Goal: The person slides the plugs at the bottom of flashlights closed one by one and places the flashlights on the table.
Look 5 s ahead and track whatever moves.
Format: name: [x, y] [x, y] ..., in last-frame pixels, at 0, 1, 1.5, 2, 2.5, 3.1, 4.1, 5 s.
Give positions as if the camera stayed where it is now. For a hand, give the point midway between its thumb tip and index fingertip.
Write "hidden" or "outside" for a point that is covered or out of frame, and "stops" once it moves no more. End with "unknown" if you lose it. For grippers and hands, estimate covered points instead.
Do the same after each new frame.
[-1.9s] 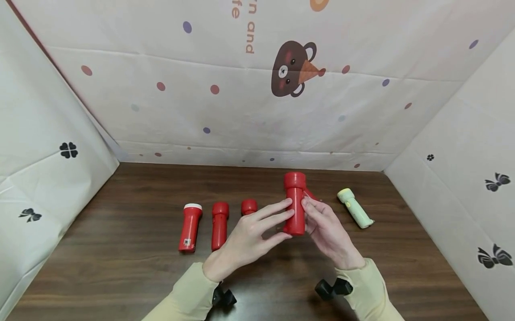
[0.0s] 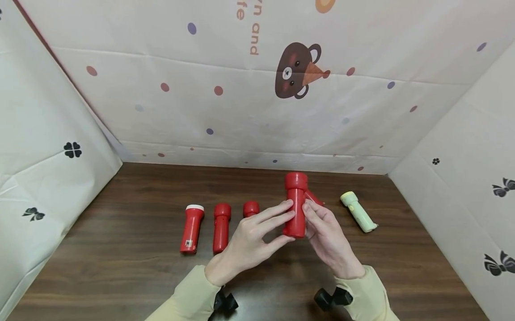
red flashlight: [296, 204] [293, 204] [293, 204] [295, 204] [287, 210] [281, 216] [286, 218] [289, 216]
left hand: [297, 229] [296, 227] [296, 228] [297, 228] [286, 215] [278, 198] [285, 199] [285, 200]
right hand: [299, 204] [297, 204] [296, 205] [298, 204] [288, 210] [283, 215] [287, 216] [290, 215]

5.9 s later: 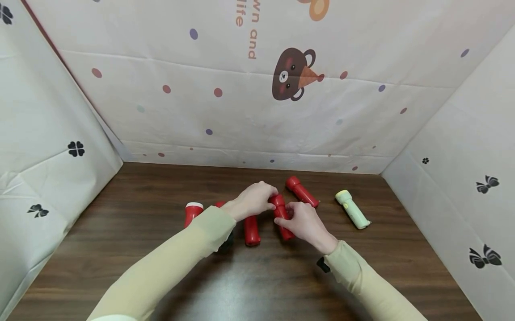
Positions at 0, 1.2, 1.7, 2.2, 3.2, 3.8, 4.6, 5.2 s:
left hand: [278, 205] [278, 208] [277, 208] [276, 209] [281, 200] [282, 199] [289, 203] [296, 207]
right hand: [282, 218] [281, 224] [281, 224] [280, 225] [294, 206] [301, 193] [303, 195] [307, 192]

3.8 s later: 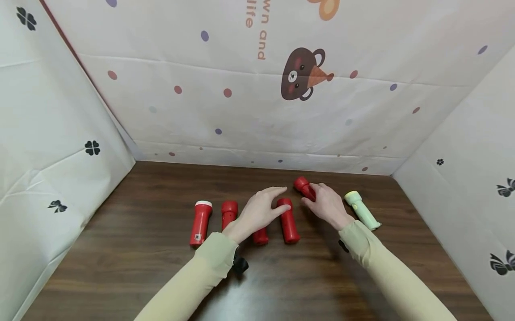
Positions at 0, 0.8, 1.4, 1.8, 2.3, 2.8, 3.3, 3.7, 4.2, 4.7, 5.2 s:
red flashlight: [310, 193] [310, 192] [313, 194] [310, 187] [309, 187] [308, 187] [302, 189] [303, 190] [300, 192] stops
left hand: [290, 199] [297, 202] [304, 206] [304, 205] [307, 206] [306, 211] [302, 213] [302, 214] [299, 216] stops

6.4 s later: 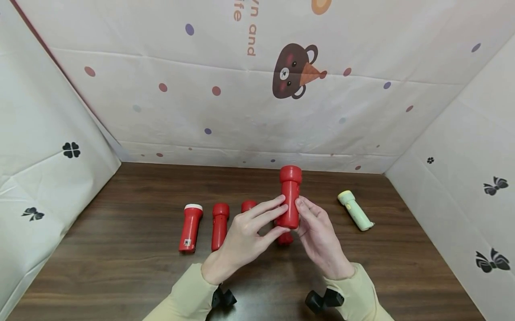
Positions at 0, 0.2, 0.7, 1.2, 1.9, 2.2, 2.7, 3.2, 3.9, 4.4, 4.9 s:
red flashlight: [290, 196] [290, 196] [289, 197] [292, 199] [296, 204] [298, 207] [299, 211] [301, 209] [308, 205] stops
left hand: [290, 221] [290, 221] [290, 221] [293, 224] [293, 226] [289, 211] [293, 191] [300, 190] [305, 187] [306, 188] [305, 193]
right hand: [293, 199] [293, 199] [293, 200] [296, 202] [299, 204] [301, 206] [302, 210] [302, 208] [309, 206] [312, 207] [310, 210]

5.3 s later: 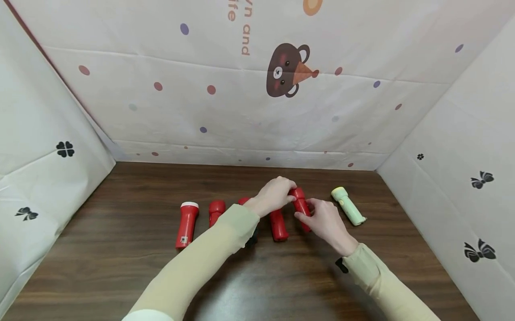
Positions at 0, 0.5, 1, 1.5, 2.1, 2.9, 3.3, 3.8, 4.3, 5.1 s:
pale green flashlight: [348, 206] [348, 206] [348, 206] [348, 206] [348, 206] [348, 206] [348, 206] [347, 207] [342, 206] [334, 198]
left hand: [299, 196] [298, 202] [298, 203] [297, 204] [303, 195] [304, 199] [306, 207] [309, 212] [314, 218] [328, 220]
right hand: [303, 210] [303, 218] [303, 221] [303, 221] [312, 208] [338, 200] [346, 200] [349, 207] [345, 207] [336, 195]

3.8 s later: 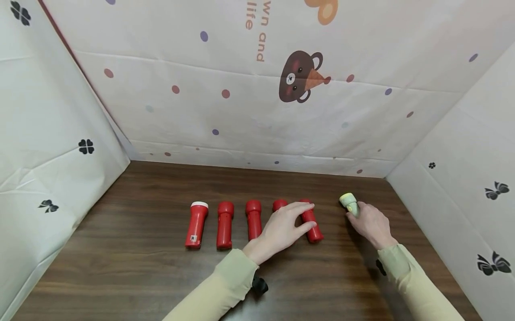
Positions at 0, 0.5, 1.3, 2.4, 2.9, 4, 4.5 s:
pale green flashlight: [356, 212] [351, 211] [343, 202] [332, 204] [321, 208] [306, 212] [306, 211]
left hand: [317, 216] [323, 222] [337, 224] [325, 228] [315, 232] [303, 238] [304, 236]
right hand: [357, 213] [354, 212] [345, 200] [334, 204] [323, 208] [307, 212] [307, 212]

